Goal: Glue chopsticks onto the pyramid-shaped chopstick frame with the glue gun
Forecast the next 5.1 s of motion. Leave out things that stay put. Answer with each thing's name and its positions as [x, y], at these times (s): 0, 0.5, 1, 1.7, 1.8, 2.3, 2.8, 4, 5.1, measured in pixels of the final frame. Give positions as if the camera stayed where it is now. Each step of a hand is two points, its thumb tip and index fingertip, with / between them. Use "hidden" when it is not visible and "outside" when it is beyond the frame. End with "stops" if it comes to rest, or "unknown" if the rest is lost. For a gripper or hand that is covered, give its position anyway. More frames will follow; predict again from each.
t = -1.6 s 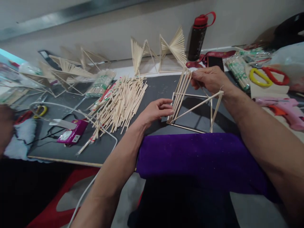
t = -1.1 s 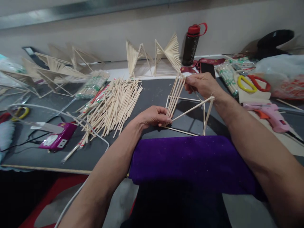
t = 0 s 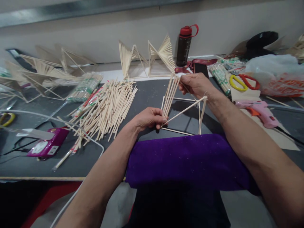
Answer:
right hand: [177, 74]/[180, 85] [176, 74]/[179, 85] [179, 70]/[180, 82] [188, 70]/[193, 77] [190, 66]/[196, 77] [182, 72]/[183, 75] [183, 71]/[188, 80] [178, 74]/[176, 78] [179, 80]/[181, 77]

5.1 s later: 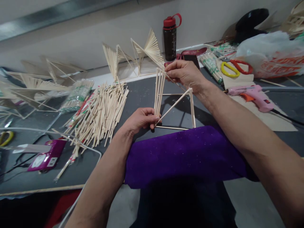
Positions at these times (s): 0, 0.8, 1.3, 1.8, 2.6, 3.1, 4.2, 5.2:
right hand: [166, 76]/[167, 72] [180, 66]/[182, 62] [180, 57]/[185, 68] [180, 59]/[187, 64] unknown

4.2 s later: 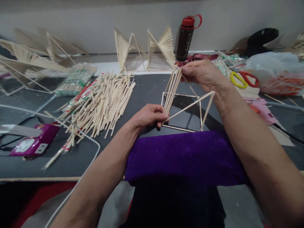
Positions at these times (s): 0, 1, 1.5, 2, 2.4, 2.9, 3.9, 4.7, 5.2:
pyramid-shaped chopstick frame: [185, 103] [182, 98] [174, 95] [178, 97] [180, 98] [182, 97] [182, 98] [184, 96] [184, 97]
left hand: [170, 118]/[167, 118] [169, 114]/[167, 116] [170, 110]/[168, 114] [173, 112]/[170, 118] [172, 115]/[170, 117] stops
right hand: [177, 68]/[180, 72] [210, 38]/[201, 48] [180, 104]/[182, 107] [175, 108]/[177, 110] [173, 108]/[175, 110] [173, 102]/[174, 112] [175, 103]/[175, 114] [173, 110]/[174, 111] [173, 109]/[174, 112]

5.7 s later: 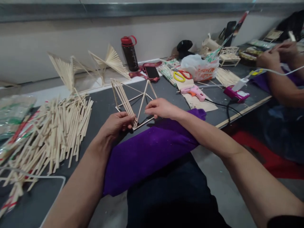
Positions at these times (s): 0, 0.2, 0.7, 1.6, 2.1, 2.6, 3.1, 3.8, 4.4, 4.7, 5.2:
pink hot glue gun: [194, 92] [194, 92] [191, 91] [188, 82] [167, 119] [163, 122] [159, 129] stops
right hand: [146, 112]/[148, 114] [180, 94]/[178, 96] [198, 93]/[199, 95] [187, 101]/[185, 95] [171, 123]/[167, 124] [165, 131]/[167, 131] [164, 135]/[159, 125] stops

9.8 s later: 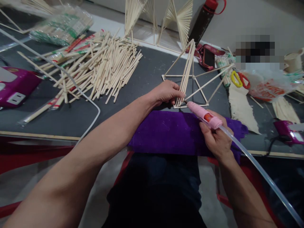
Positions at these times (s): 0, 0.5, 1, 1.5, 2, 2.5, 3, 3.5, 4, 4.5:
pink hot glue gun: [206, 116] [224, 114] [296, 85] [262, 95] [248, 108] [255, 108] stops
right hand: [201, 125]/[204, 113] [211, 122]/[211, 121] [285, 92]/[277, 95] [254, 93]/[248, 98] [247, 102]/[249, 106] [188, 103]/[186, 103] [184, 100]/[182, 102] [184, 99]/[182, 101] [186, 100]/[185, 103] [187, 99]/[186, 103]

